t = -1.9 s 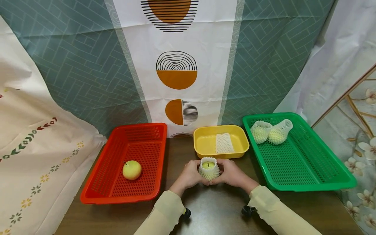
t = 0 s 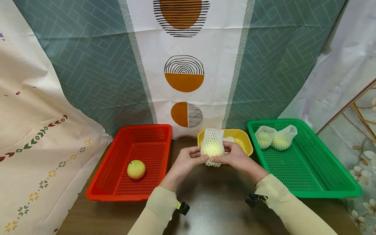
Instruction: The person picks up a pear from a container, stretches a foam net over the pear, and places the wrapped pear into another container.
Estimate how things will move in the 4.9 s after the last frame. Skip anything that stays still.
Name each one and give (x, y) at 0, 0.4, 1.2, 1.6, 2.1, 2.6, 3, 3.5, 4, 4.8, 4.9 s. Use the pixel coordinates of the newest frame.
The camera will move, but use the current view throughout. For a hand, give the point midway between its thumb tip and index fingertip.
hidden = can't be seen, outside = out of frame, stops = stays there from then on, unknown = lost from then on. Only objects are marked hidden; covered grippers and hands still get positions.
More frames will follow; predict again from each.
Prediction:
pear wrapped in white foam net: (213, 148) (232, 133) (302, 108) (311, 116) (312, 129) (306, 129) (283, 138) (273, 148) (268, 149) (269, 152) (269, 153)
left hand: (206, 152) (221, 142) (266, 158) (265, 160) stops
right hand: (211, 152) (230, 137) (296, 110) (304, 118) (308, 130) (300, 131) (279, 140) (269, 150) (267, 152) unknown

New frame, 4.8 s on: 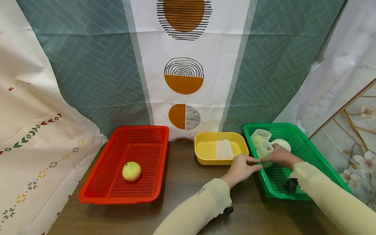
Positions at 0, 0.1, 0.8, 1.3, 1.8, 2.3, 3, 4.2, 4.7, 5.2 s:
left hand: (260, 164) (260, 163) (236, 146) (213, 150) (191, 154) (134, 140) (93, 160) (95, 164) stops

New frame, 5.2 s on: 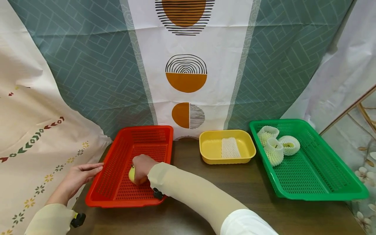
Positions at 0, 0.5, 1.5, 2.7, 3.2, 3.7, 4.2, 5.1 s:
yellow-green pear: (136, 174) (140, 163) (194, 145) (221, 161) (219, 164) (215, 168) (216, 174) (217, 179)
left hand: (100, 166) (101, 166) (101, 167) (131, 142) (183, 147) (209, 164) (215, 176) (216, 182)
right hand: (133, 177) (137, 166) (188, 146) (217, 161) (216, 165) (212, 169) (212, 176) (214, 180)

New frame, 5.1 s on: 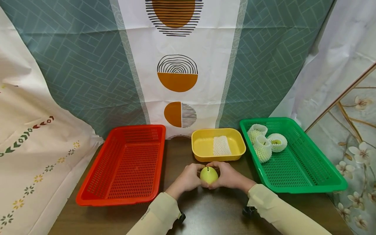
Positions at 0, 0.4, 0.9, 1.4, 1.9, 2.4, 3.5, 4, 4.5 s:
left hand: (207, 178) (207, 179) (197, 160) (191, 139) (192, 144) (193, 148) stops
right hand: (205, 177) (205, 177) (211, 169) (216, 142) (215, 143) (217, 151) (218, 153) (219, 151) (214, 142)

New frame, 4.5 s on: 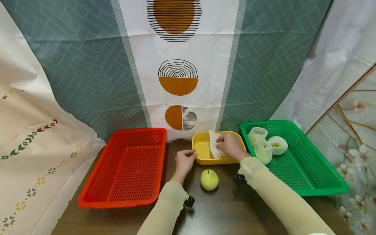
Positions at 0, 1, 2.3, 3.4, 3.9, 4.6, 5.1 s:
white foam net sleeve: (216, 144) (204, 143) (210, 144) (204, 146) (207, 159) (210, 169) (210, 172)
left hand: (194, 152) (200, 145) (204, 146) (199, 147) (200, 159) (200, 169) (199, 172)
right hand: (214, 145) (204, 145) (208, 142) (208, 149) (212, 162) (218, 175) (218, 178)

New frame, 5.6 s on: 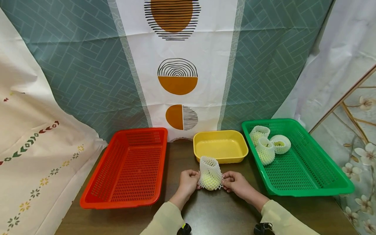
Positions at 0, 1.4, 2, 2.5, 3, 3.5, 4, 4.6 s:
yellow-green pear: (211, 180) (211, 180) (211, 180) (211, 180) (211, 180) (210, 181) (210, 181) (209, 166)
white foam net sleeve: (210, 174) (210, 177) (210, 177) (211, 177) (210, 177) (210, 177) (210, 177) (209, 161)
left hand: (199, 175) (196, 179) (200, 174) (201, 175) (199, 180) (209, 183) (210, 185) (205, 169)
right hand: (220, 181) (219, 181) (218, 176) (219, 175) (220, 176) (209, 179) (208, 182) (210, 165)

